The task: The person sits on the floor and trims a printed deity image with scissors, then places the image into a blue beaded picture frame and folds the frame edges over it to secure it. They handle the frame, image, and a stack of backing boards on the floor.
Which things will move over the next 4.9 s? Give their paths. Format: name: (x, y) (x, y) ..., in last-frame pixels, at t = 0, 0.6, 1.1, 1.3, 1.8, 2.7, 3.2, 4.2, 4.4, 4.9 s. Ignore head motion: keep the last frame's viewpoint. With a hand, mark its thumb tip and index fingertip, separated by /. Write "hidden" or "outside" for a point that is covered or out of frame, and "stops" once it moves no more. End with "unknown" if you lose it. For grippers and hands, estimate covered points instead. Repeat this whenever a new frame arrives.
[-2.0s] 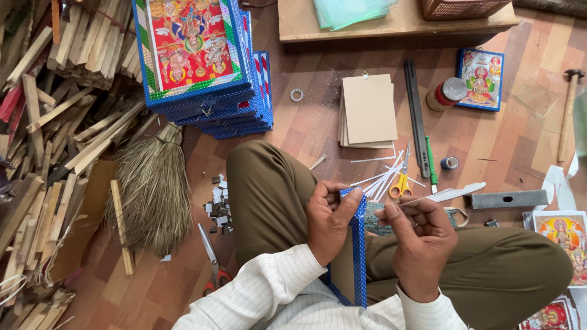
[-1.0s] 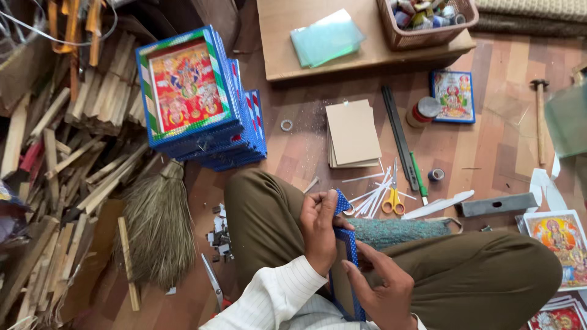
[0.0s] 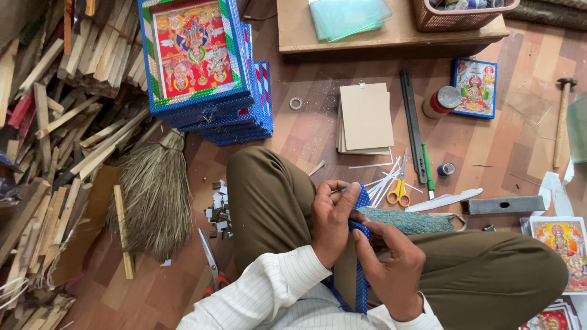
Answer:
small blue-edged picture frame: (353, 257) (354, 257) (355, 259) (357, 260) (365, 266) (364, 263) (363, 259) (385, 209) (372, 211) (369, 215)
left hand: (353, 187)/(349, 188) (353, 187)/(350, 188) (357, 189)/(352, 189) (360, 191)/(354, 189) (369, 200)/(359, 194) (342, 112)/(341, 108) (333, 131)/(318, 119) (364, 195)/(374, 199) (365, 172)/(373, 181) (371, 170)/(380, 173)
right hand: (359, 233)/(367, 224) (360, 242)/(375, 231) (367, 236)/(374, 225) (366, 227)/(374, 224) (393, 229)/(392, 210) (396, 233)/(392, 225) (400, 230)/(394, 222) (439, 182)/(423, 177) (424, 183)/(409, 178) (412, 190)/(395, 186)

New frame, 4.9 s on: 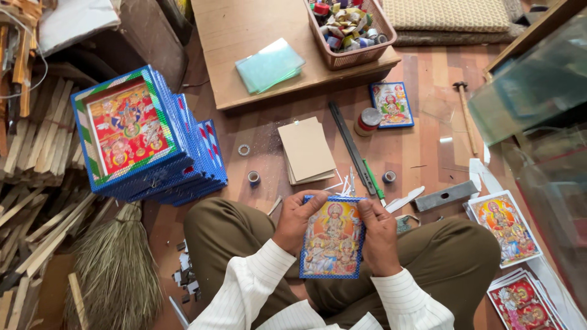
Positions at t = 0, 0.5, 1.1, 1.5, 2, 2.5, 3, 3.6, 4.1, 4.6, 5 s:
small blue-edged picture frame: (333, 237) (330, 210) (322, 203) (338, 208) (322, 202) (319, 213) (342, 185) (424, 108) (396, 104) stops
left hand: (322, 195)/(332, 195) (303, 169)/(314, 166) (278, 178)/(327, 169) (318, 204)/(343, 194) (296, 191)/(323, 179) (290, 190)/(330, 179) (327, 197)/(335, 194) (355, 251)/(349, 251) (348, 267)/(340, 266) (349, 253)/(342, 253) (305, 186)/(290, 168)
right hand: (364, 203)/(350, 204) (365, 227)/(353, 230) (355, 213)/(343, 215) (313, 227)/(340, 178) (308, 250)/(331, 201) (327, 225)/(344, 199) (367, 207)/(361, 196) (450, 122)/(441, 123) (414, 117)/(409, 117) (403, 144)/(407, 141) (332, 189)/(343, 161)

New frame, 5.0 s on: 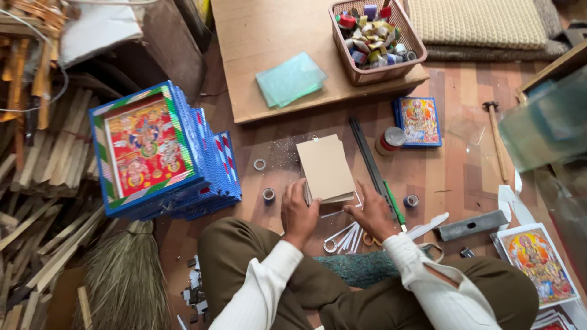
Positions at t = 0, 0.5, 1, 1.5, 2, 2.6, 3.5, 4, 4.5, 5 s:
brown backing board: (326, 168) (325, 165) (343, 157) (324, 172) (324, 170) (324, 171) (326, 163) stops
left hand: (320, 202)/(305, 183) (317, 205)/(305, 188) (320, 194)/(316, 179) (316, 209)/(302, 182) (308, 205)/(303, 184) (308, 204)/(306, 193) (309, 205)/(303, 187) (329, 205)/(327, 188) (348, 188)/(348, 193) (365, 214)/(371, 209)
right hand: (347, 206)/(360, 178) (347, 182)/(351, 178) (341, 188)/(345, 181) (339, 209)/(344, 188) (340, 202)/(341, 190) (340, 202)/(341, 188) (446, 174)/(454, 163) (502, 283)/(524, 284) (491, 288)/(512, 285) (491, 287)/(508, 278)

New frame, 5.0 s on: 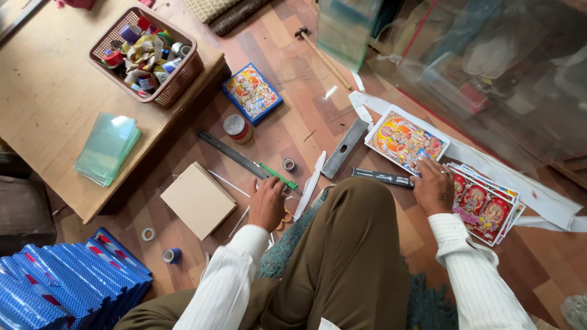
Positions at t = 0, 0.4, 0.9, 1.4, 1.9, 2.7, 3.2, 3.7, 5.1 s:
printed deity image: (407, 142) (406, 144) (269, 132) (215, 220) (216, 220) (231, 214) (209, 209) (196, 217) (195, 218)
yellow-handled scissors: (286, 216) (286, 216) (286, 216) (286, 216) (277, 203) (273, 193) (274, 223) (254, 238) (259, 236)
left hand: (282, 195)/(284, 186) (266, 230)/(261, 216) (271, 185)/(280, 175) (229, 221)/(230, 219) (228, 224)/(233, 225) (257, 215)/(260, 212) (247, 204)/(250, 199) (238, 207)/(242, 201) (238, 208)/(242, 202)
right hand: (410, 174)/(416, 157) (439, 146)/(442, 146) (301, 168)/(298, 167) (289, 177)/(294, 167) (298, 203)/(302, 194) (293, 195)/(294, 192) (300, 223)/(295, 221) (287, 238)/(278, 232) (288, 238)/(283, 232)

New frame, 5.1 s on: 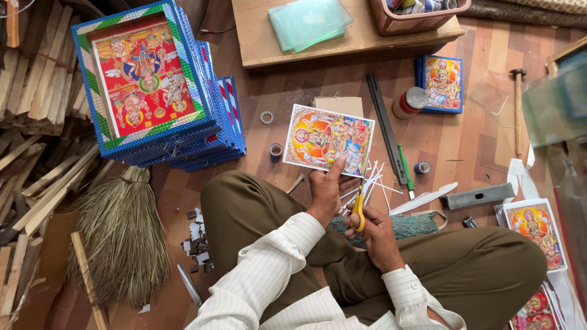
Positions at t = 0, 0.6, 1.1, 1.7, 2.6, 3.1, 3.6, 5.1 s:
printed deity image: (329, 140) (330, 142) (337, 149) (337, 147) (345, 154) (346, 152) (345, 153) (346, 158)
yellow-handled scissors: (360, 199) (360, 199) (368, 193) (368, 192) (376, 192) stops
left hand: (341, 159)/(344, 156) (341, 160)/(344, 156) (349, 166)/(352, 163) (347, 166)/(352, 164) (354, 173)/(358, 175) stops
right hand: (357, 217)/(350, 207) (354, 217)/(348, 207) (363, 211)/(356, 201) (362, 211)/(355, 202) (370, 207)/(363, 199) (370, 206)/(361, 195) (370, 206)/(362, 196) (369, 205)/(365, 200)

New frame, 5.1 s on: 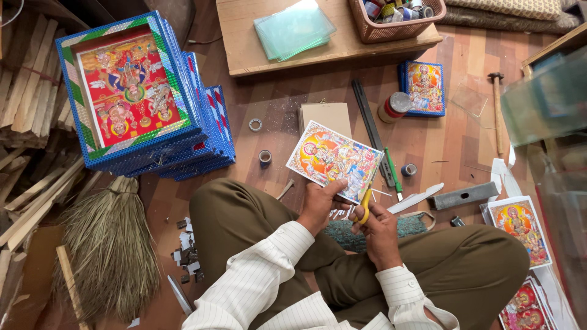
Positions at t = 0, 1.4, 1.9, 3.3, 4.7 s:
printed deity image: (335, 162) (339, 165) (343, 148) (328, 134) (338, 143)
yellow-handled scissors: (368, 195) (369, 198) (365, 197) (348, 202) (354, 199)
left hand: (343, 180)/(345, 181) (332, 181)/(333, 184) (335, 168)/(339, 168) (326, 162)/(329, 155) (333, 171)/(337, 164)
right hand: (360, 208)/(355, 203) (361, 208)/(357, 208) (360, 209)/(352, 208) (345, 220)/(337, 211) (348, 215)/(342, 206)

